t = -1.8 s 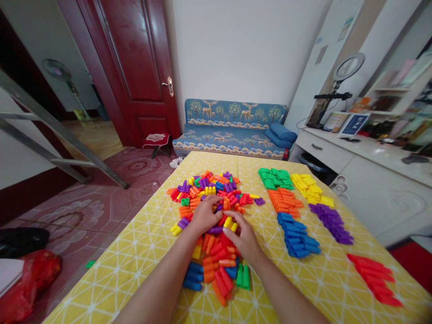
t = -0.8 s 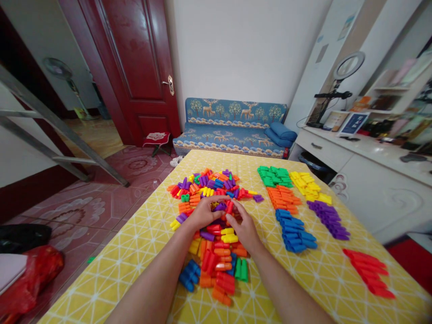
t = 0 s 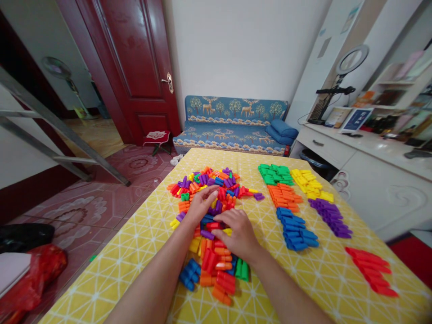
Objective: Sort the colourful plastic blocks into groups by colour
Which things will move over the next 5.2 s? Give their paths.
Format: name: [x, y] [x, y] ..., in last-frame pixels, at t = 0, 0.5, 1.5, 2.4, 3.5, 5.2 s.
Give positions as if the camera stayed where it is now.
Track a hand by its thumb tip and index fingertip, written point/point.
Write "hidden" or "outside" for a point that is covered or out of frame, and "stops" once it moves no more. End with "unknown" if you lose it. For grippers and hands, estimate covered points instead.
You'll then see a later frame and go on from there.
red plastic block: [230, 207] [232, 204] [234, 201] [370, 260] hidden hidden
red plastic block: hidden hidden hidden hidden [237, 210] [365, 240]
left hand: [219, 192]/[221, 188] [228, 205]/[229, 203] [232, 210]/[232, 213] [230, 209]/[231, 210] [228, 214]/[233, 207] [231, 210]/[230, 213]
right hand: [218, 225]/[215, 219] [236, 207]/[236, 202] [233, 209]/[235, 196] [355, 257]/[350, 248] [237, 212]/[238, 210] [366, 241]/[369, 238]

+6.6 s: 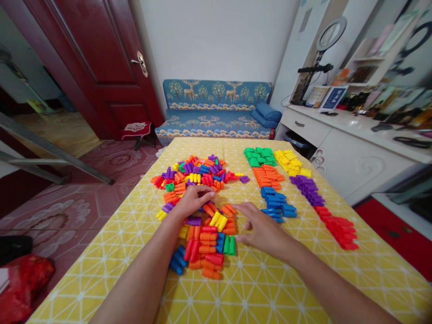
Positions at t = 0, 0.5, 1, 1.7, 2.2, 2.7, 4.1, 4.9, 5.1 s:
yellow plastic block: [219, 221] [217, 199] [214, 187] hidden hidden hidden hidden hidden hidden
orange plastic block: hidden hidden hidden hidden [220, 196] [249, 172] hidden hidden hidden
orange plastic block: hidden hidden hidden [207, 193] [206, 193] [206, 191] [209, 187] [216, 195] [246, 169]
left hand: [215, 194]/[215, 197] [219, 205]/[219, 192] [210, 191]/[213, 183] [216, 194]/[218, 190] [208, 198]/[219, 186] [208, 195]/[217, 183] [212, 193]/[211, 177] [212, 189]/[215, 181] [209, 186]/[213, 181]
right hand: [240, 233]/[233, 208] [226, 196]/[225, 188] [222, 202]/[223, 187] [224, 199]/[224, 182] [221, 201]/[217, 190] [250, 175]/[250, 169] [213, 195]/[215, 182] [217, 198]/[215, 189] [243, 175]/[243, 168]

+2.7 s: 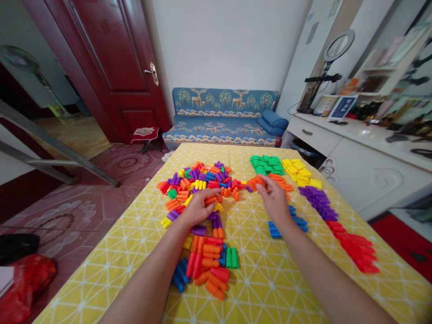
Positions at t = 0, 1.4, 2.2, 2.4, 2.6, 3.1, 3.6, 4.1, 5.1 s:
orange plastic block: [211, 200] [215, 195] [222, 205] [253, 178] [268, 172] [265, 178] hidden hidden hidden
left hand: [213, 204]/[223, 192] [218, 202]/[217, 185] [218, 198]/[221, 190] [216, 195]/[219, 189] [215, 193]/[220, 190] [213, 192]/[218, 189] [203, 184]/[210, 187] [204, 185]/[210, 188] unknown
right hand: [257, 185]/[257, 178] [218, 204]/[221, 191] [223, 208]/[221, 199] [250, 184]/[250, 177] [265, 175]/[266, 170] [267, 172]/[265, 172] [232, 203]/[228, 198] [256, 184]/[256, 179] [234, 200]/[238, 190]

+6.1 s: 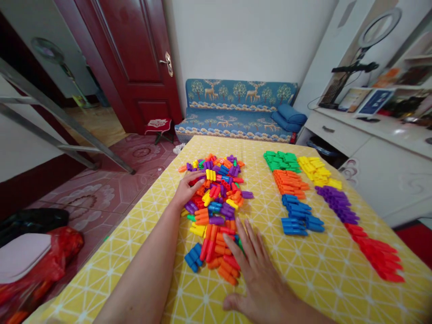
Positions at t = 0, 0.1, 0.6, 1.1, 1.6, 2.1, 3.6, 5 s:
pile of mixed-colour blocks: [215, 209] [214, 207] [211, 201] [215, 198] [212, 199] [213, 201] [212, 203] [210, 207]
left hand: [205, 180]/[207, 175] [204, 179]/[207, 175] [201, 176]/[203, 171] [240, 170]/[243, 161] [241, 171]/[244, 167] unknown
right hand: [223, 290]/[225, 231] [227, 270]/[233, 226] [218, 199]/[222, 181] [249, 188]/[250, 178] [258, 184]/[259, 179] [247, 183]/[248, 176] [247, 182]/[242, 179] [235, 189]/[234, 183]

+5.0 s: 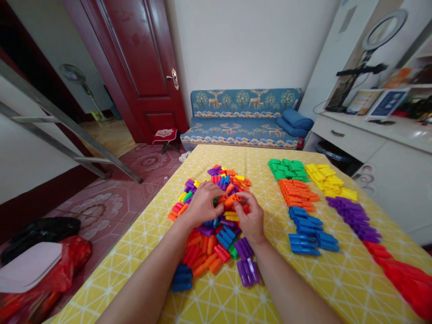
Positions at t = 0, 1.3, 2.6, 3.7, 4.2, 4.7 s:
orange plastic block: [232, 202] [244, 222] [252, 223] [292, 194] [301, 185] [296, 193]
left hand: [221, 205]/[227, 200] [224, 213]/[225, 196] stops
right hand: [237, 202]/[235, 196] [255, 201]/[253, 197] [250, 217]/[254, 221] [283, 202]/[287, 194] [299, 188]/[299, 182] [298, 192]/[294, 188]

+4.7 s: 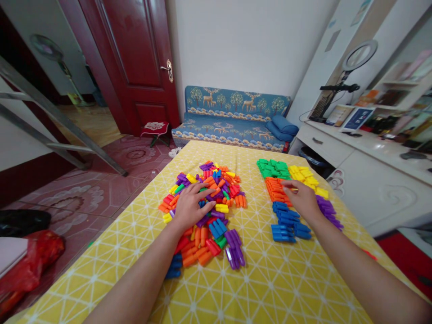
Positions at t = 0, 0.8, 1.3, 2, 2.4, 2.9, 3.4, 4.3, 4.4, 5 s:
purple plastic block: [233, 238] [234, 213] [238, 203] [232, 204] [229, 207] [233, 206] [232, 206] [311, 200] stops
left hand: [214, 202]/[215, 191] [215, 200]/[215, 185] [216, 181]/[214, 173] [232, 204]/[232, 203] [231, 201]/[229, 205] [232, 212]/[233, 201] [231, 209]/[231, 198] [228, 199]/[229, 197] stops
right hand: [282, 188]/[278, 185] [227, 220]/[229, 202] [241, 206]/[239, 198] [231, 210]/[235, 198] [231, 211]/[228, 201] [237, 206]/[234, 201] [226, 214]/[231, 198] [302, 190]/[306, 199] [302, 190]/[308, 199] [328, 190]/[329, 191]

